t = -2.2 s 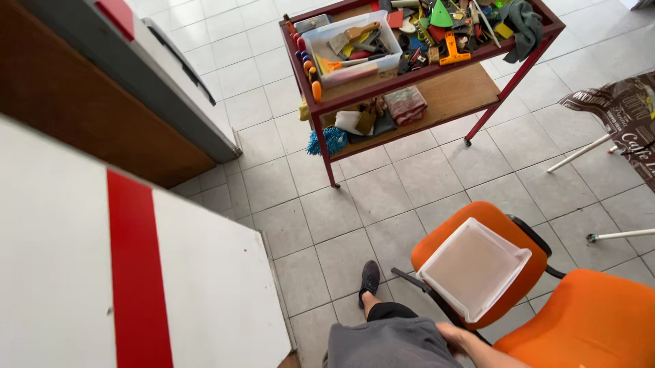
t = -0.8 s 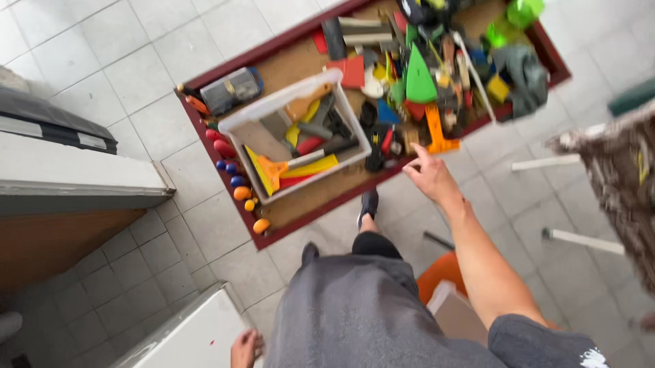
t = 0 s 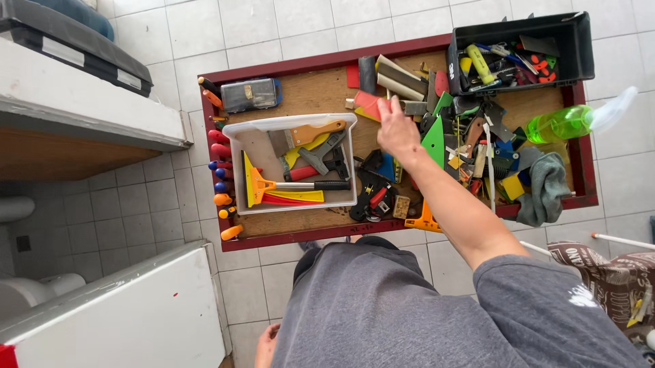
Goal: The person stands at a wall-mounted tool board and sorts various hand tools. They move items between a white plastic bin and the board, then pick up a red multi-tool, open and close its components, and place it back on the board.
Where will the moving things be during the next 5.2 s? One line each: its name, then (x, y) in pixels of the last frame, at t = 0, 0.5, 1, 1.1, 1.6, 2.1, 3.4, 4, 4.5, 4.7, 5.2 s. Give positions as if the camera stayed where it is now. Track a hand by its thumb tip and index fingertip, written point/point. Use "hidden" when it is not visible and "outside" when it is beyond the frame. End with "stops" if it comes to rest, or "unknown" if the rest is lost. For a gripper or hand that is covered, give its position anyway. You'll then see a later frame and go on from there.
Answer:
white long-handled squeegee: (382, 140) (382, 140) (368, 126) (380, 108) (363, 157) (290, 168) stops
red ribbed squeegee card: (368, 105) (374, 107) (374, 107) (384, 101) (385, 110) stops
left hand: (281, 326)/(283, 324) (239, 271)/(241, 267) (225, 293)/(227, 288) (221, 293)/(224, 288) (196, 207)/(199, 203) (213, 239)/(217, 236) (241, 261)/(243, 260) (273, 265)/(273, 264) (278, 273)/(278, 272) (270, 275)/(271, 274) (242, 282)/(246, 281)
right hand: (389, 133)/(380, 104) (405, 130)/(405, 120) (367, 141)/(375, 117) (375, 136)/(383, 127) (393, 157)/(389, 162) (309, 169)/(314, 165) (326, 179)/(324, 171) (379, 148)/(376, 142) (370, 152)/(367, 146) (364, 156)/(361, 148) (390, 133)/(390, 125)

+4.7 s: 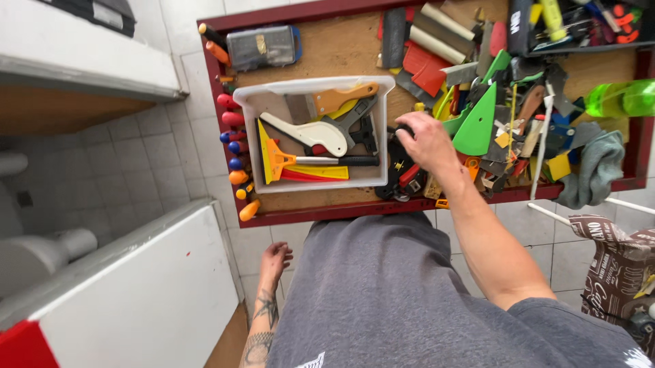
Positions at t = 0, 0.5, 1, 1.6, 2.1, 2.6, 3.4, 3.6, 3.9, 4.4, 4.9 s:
green angled squeegee: (467, 110) (467, 110) (467, 110) (467, 110) (467, 110) (467, 110) (467, 110) (467, 110) (467, 110) (467, 110) (472, 128)
blue plastic scraper stick: hidden hidden hidden hidden hidden (600, 104) (596, 110) (622, 98) (607, 105) (574, 124) (574, 124)
left hand: (287, 245)/(287, 243) (258, 251)/(262, 250) (246, 231)/(249, 232) (257, 235)/(260, 235) (279, 239)/(282, 236) (288, 251)/(290, 251) (308, 230)/(311, 233) (334, 231)/(329, 240) (333, 227)/(325, 240) (309, 238)/(307, 235) (289, 241)/(288, 236)
right hand: (399, 129)/(396, 120) (436, 106)/(435, 94) (491, 169)/(494, 160) (526, 155)/(530, 147) (488, 148)/(505, 123) (581, 123)/(576, 103) (615, 101)/(615, 91) outside (632, 103)/(627, 90) (467, 130)/(475, 107) (437, 147)/(435, 128)

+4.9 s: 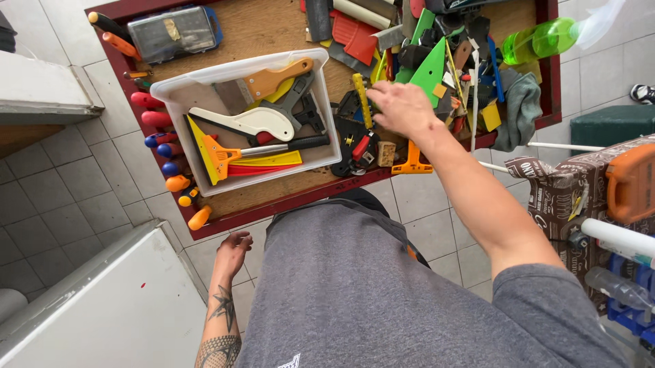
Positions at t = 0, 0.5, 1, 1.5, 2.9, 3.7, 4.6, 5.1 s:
green angled squeegee: (409, 70) (420, 58) (425, 120) (247, 111) (235, 113) stops
yellow socket holder strip: (362, 100) (362, 100) (362, 100) (362, 100) (362, 100) (359, 98) (278, 195) (255, 177)
left hand: (251, 238)/(249, 234) (222, 248)/(224, 244) (218, 248)/(220, 255) (216, 250)/(217, 254) (218, 254)/(222, 255) (221, 237)/(224, 237) (212, 230)/(208, 199) (236, 192)/(236, 176)
right hand: (379, 110)/(374, 92) (432, 85)/(422, 74) (480, 114)/(473, 93) (295, 100)/(284, 92) (374, 84)/(376, 73) (363, 116)/(371, 115) (283, 200)/(288, 191) (273, 177)/(262, 160)

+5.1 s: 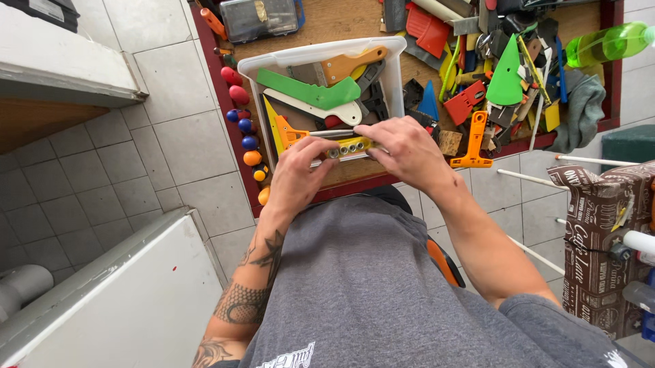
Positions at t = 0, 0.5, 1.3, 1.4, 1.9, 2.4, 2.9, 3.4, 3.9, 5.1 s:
yellow socket holder strip: (350, 148) (396, 127) (349, 151) (356, 152) stops
green triangular squeegee: (506, 75) (506, 75) (506, 75) (506, 75) (506, 75) (506, 75) (516, 59) (556, 45) (558, 38) (558, 38)
yellow screwdriver bit strip: hidden hidden hidden hidden hidden hidden hidden (495, 108) (495, 108) (493, 72)
yellow hacksaw blade: (533, 70) (533, 70) (533, 70) (533, 70) (533, 70) (533, 70) (540, 75) (577, 53) (581, 45) (581, 45)
long white plastic strip: (540, 100) (540, 100) (540, 100) (540, 100) (540, 100) (540, 100) (524, 117) (511, 132) (548, 113) (548, 113)
left hand: (335, 160)/(339, 143) (251, 154)/(252, 150) (279, 168)/(280, 162) (280, 168)/(280, 162) (308, 154)/(308, 149) (388, 131)/(384, 125) (422, 134)/(417, 128) (414, 138)/(407, 132) (405, 146)/(398, 141) (480, 104)/(487, 106)
right hand: (369, 149)/(362, 132) (412, 128)/(408, 121) (373, 145)/(365, 143) (379, 138)/(372, 136) (514, 105)/(510, 100) (563, 97)/(565, 85) (489, 102)/(494, 78) (557, 67)/(550, 56) (517, 118)/(520, 128) (491, 146)/(490, 135)

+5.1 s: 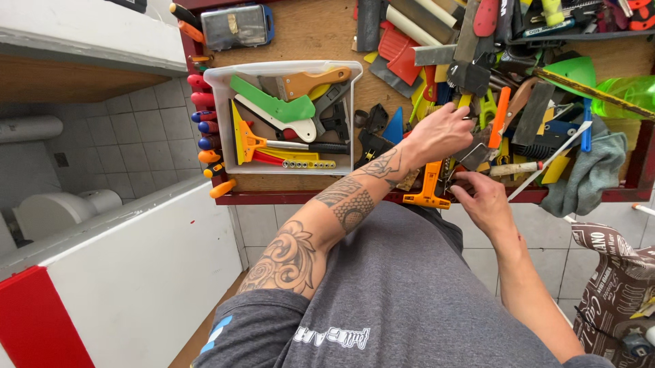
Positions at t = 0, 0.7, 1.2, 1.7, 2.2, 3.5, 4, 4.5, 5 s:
yellow screwdriver bit strip: (464, 104) (269, 133) (267, 160) (275, 160) hidden (270, 163) stops
red hex key holder set: (429, 133) (429, 133) (429, 133) (429, 133) (429, 133) (428, 131) (410, 131) (387, 135) (392, 122)
left hand: (450, 137)/(456, 140) (268, 134)/(266, 130) (240, 158)/(247, 159) (258, 157)/(273, 163) (273, 164)/(287, 165) (418, 153)/(426, 125) (416, 153)/(412, 125) (393, 156)/(390, 133) (373, 135)/(360, 112)
right hand: (451, 186)/(455, 173) (445, 176)/(444, 164) (352, 173)/(352, 163) (343, 190)/(345, 179) (306, 174)/(308, 161) (483, 198)/(484, 190) (485, 181)/(486, 173) (474, 179)/(473, 170) (424, 167)/(424, 159)

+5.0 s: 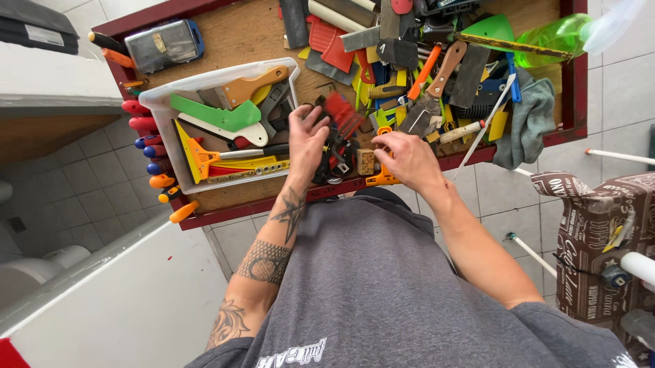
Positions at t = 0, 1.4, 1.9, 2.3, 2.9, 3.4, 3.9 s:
red hex key holder set: (341, 114) (277, 123) (237, 161) (157, 194) (114, 239) (99, 252) (98, 247)
black hex key: hidden hidden hidden (306, 127) (155, 221) (130, 246) (110, 251)
left hand: (324, 129)/(307, 109) (273, 118)/(272, 111) (226, 172)/(245, 145) (176, 223)/(188, 165) (116, 243)/(160, 210) (106, 257)/(134, 216) (103, 248)/(136, 214)
right hand: (378, 149)/(377, 142) (366, 131)/(365, 128) (361, 134)/(366, 125) (323, 133)/(323, 134) (154, 217)/(171, 202) (137, 238)/(135, 233) (112, 244)/(122, 241)

